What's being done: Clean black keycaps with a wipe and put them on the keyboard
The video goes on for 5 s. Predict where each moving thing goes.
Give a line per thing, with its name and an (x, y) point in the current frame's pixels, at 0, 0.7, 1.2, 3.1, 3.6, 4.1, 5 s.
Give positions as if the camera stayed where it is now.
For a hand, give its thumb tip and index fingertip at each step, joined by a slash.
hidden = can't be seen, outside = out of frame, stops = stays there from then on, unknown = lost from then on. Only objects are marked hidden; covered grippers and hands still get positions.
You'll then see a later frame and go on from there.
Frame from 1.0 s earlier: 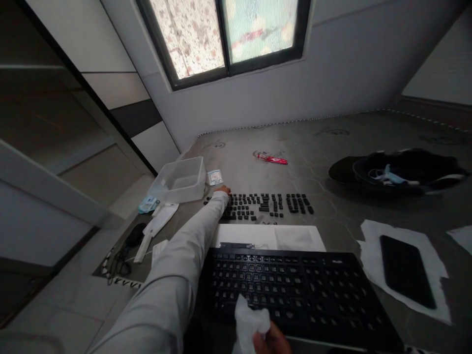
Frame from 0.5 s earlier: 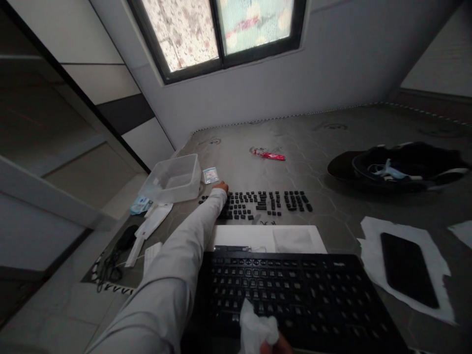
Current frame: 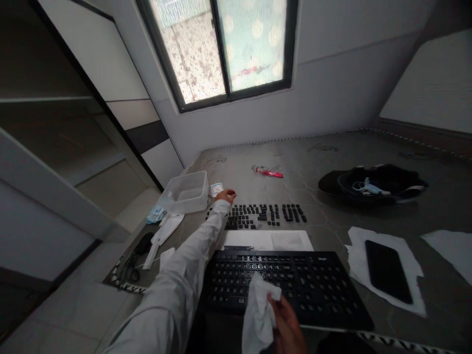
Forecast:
white cleaning wipe: (259, 311) (233, 345) outside hidden outside outside outside
black keycap: (234, 194) outside hidden (232, 350) (231, 342) (231, 349) (232, 347)
left hand: (235, 195)/(233, 194) outside outside outside/(235, 338) (237, 352)/(237, 335) (232, 350)/(235, 341) (236, 349)/(237, 344)
right hand: (270, 301)/(262, 291) outside outside unknown

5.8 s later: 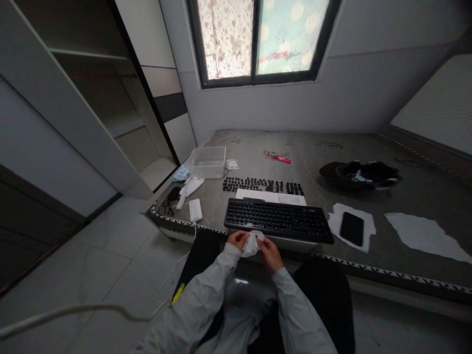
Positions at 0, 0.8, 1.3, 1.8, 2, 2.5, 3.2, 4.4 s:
white cleaning wipe: (252, 244) (255, 244) (255, 243) (251, 245) (251, 247) (252, 252) (255, 258) (256, 256)

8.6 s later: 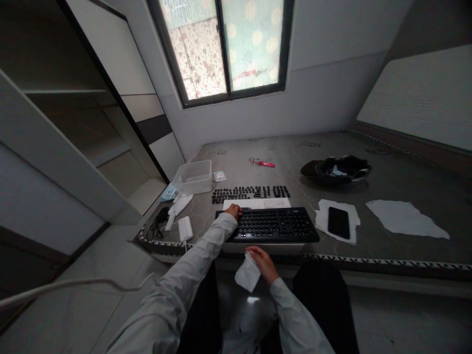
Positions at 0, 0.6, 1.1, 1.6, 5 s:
white cleaning wipe: (248, 272) (248, 272) (249, 274) (250, 272) (269, 239)
right hand: (250, 251)/(248, 251) (251, 252)/(249, 251) (251, 252)/(249, 251) (253, 251)/(250, 250) (278, 225)/(273, 224)

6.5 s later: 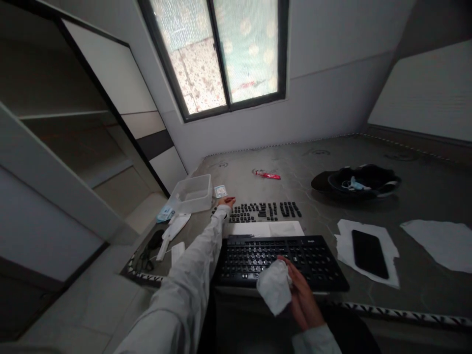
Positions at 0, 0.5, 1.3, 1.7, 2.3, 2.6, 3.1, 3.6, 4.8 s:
white cleaning wipe: (274, 286) (249, 291) (251, 311) (248, 315) (260, 314) (257, 314) (254, 313) (259, 316) (253, 305)
black keycap: (234, 201) (249, 298) hidden hidden (251, 311) (249, 307) (248, 305) (251, 307) (234, 293)
left hand: (235, 199)/(234, 198) (246, 300)/(243, 294) (251, 322)/(241, 285) (241, 305)/(243, 301) (255, 319)/(253, 306) (254, 313)/(251, 303) (249, 306)/(250, 300) (255, 315)/(251, 306) (236, 295)/(237, 288)
right hand: (288, 267)/(282, 258) (262, 297)/(255, 287) (253, 313)/(254, 308) (250, 316)/(249, 302) (253, 315)/(253, 306) (255, 308)/(252, 302) (253, 309)/(251, 299) (256, 308)/(253, 301) (253, 311)/(250, 296)

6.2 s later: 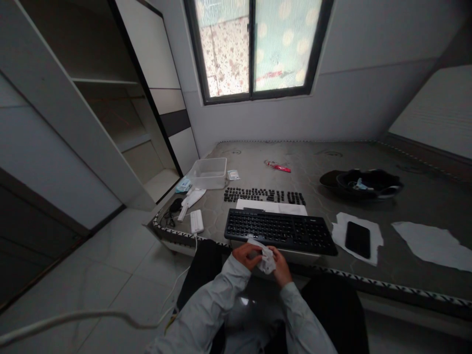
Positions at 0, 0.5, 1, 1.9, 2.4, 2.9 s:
black keycap: (260, 253) (257, 249) (256, 246) (262, 213) (261, 213) hidden
left hand: (263, 257)/(261, 250) (259, 250)/(254, 246) (256, 248)/(258, 244) (261, 216)/(261, 213) stops
right hand: (262, 255)/(265, 250) (268, 252)/(269, 248) (266, 253)/(268, 250) (270, 253)/(271, 252) stops

